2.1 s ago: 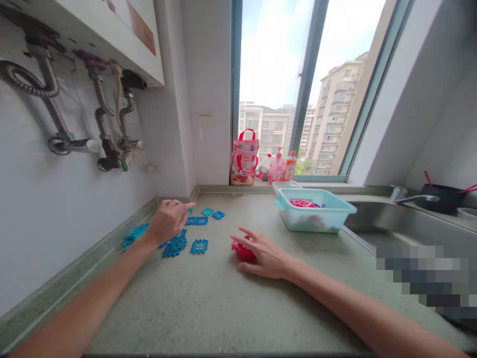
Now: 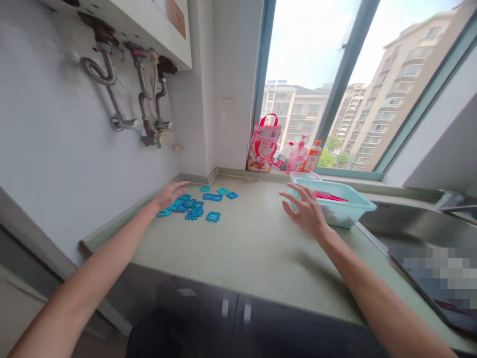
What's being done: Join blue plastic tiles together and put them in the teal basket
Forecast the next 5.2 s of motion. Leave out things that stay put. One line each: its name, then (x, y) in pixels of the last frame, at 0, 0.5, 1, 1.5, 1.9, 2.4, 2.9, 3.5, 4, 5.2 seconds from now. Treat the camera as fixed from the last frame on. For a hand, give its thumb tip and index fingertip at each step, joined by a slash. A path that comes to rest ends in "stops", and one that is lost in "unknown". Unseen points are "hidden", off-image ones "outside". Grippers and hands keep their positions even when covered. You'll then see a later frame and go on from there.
bunch of blue plastic tiles: hidden hidden hidden hidden (258, 221) (258, 223) (260, 217) (261, 213) (264, 210) (270, 208)
blue square plastic tile: hidden hidden (237, 231) (269, 240) stops
pile of turquoise plastic tiles: (170, 209) (191, 208) (209, 214) (234, 210) (231, 204) (227, 199) hidden hidden hidden hidden
left hand: (187, 189)/(188, 184) (202, 217)/(200, 198) (220, 228)/(220, 211) (234, 211)/(239, 205) (230, 216)/(235, 217) (215, 216)/(229, 213) (221, 217)/(225, 212) (223, 222)/(228, 207) (221, 207)/(222, 209) (220, 209)/(224, 209)
right hand: (284, 201)/(279, 195) (217, 211)/(221, 193) (227, 222)/(228, 208) (258, 216)/(255, 209) (255, 230)/(251, 219) (257, 230)/(254, 223) (260, 223)/(257, 215) (259, 217)/(256, 210) (264, 215)/(260, 208) (272, 210)/(271, 203)

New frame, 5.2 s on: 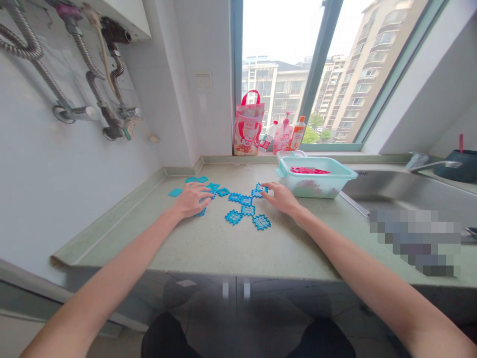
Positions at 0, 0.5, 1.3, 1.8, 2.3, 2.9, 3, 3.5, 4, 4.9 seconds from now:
bunch of blue plastic tiles: (259, 191) (261, 194) (250, 199) (251, 199) (254, 192) (253, 195) (252, 194) (258, 194) (256, 205) (257, 199)
bunch of blue plastic tiles: hidden (219, 204) (217, 200) (218, 193) (223, 198) (223, 199) (223, 198) (235, 194) (233, 197) (235, 217)
blue square plastic tile: (233, 217) (233, 217) (233, 217) (233, 217) (233, 217) (233, 217) (233, 217) (233, 217) (233, 217) (246, 222)
left hand: (209, 199)/(214, 198) (204, 199)/(210, 198) (215, 207)/(215, 198) (218, 198)/(222, 188) (222, 204)/(224, 195) (225, 205)/(222, 197) (226, 204)/(225, 197) (238, 200)/(236, 191) (237, 205)/(233, 197) (240, 229)/(256, 212)
right hand: (262, 192)/(260, 186) (261, 199)/(260, 196) (247, 204)/(245, 199) (250, 205)/(246, 198) (255, 197)/(251, 189) (254, 196)/(251, 190) (251, 195)/(249, 189) (257, 195)/(254, 189) (255, 213)/(253, 206) (257, 200)/(254, 195)

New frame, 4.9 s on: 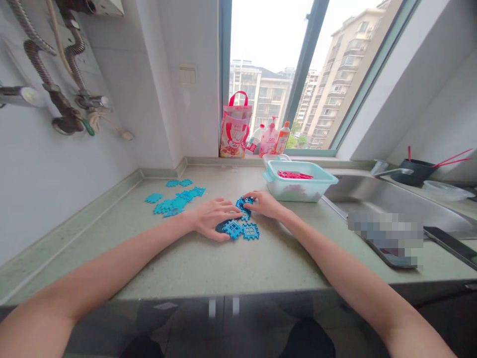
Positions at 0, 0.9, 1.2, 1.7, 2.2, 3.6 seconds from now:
bunch of blue plastic tiles: (244, 205) (250, 200) (244, 208) (245, 209) (253, 228) (310, 176)
bunch of blue plastic tiles: (222, 226) (222, 224) (226, 228) (227, 228) (226, 220) (223, 209)
left hand: (228, 239)/(245, 220) (225, 241)/(228, 221) (233, 242)/(237, 225) (229, 244)/(234, 221) (231, 230)/(232, 215) (229, 213)/(226, 207)
right hand: (244, 206)/(242, 201) (248, 205)/(245, 200) (242, 213)/(239, 206) (247, 215)/(242, 206) (257, 240)/(249, 227) (329, 162)/(325, 162)

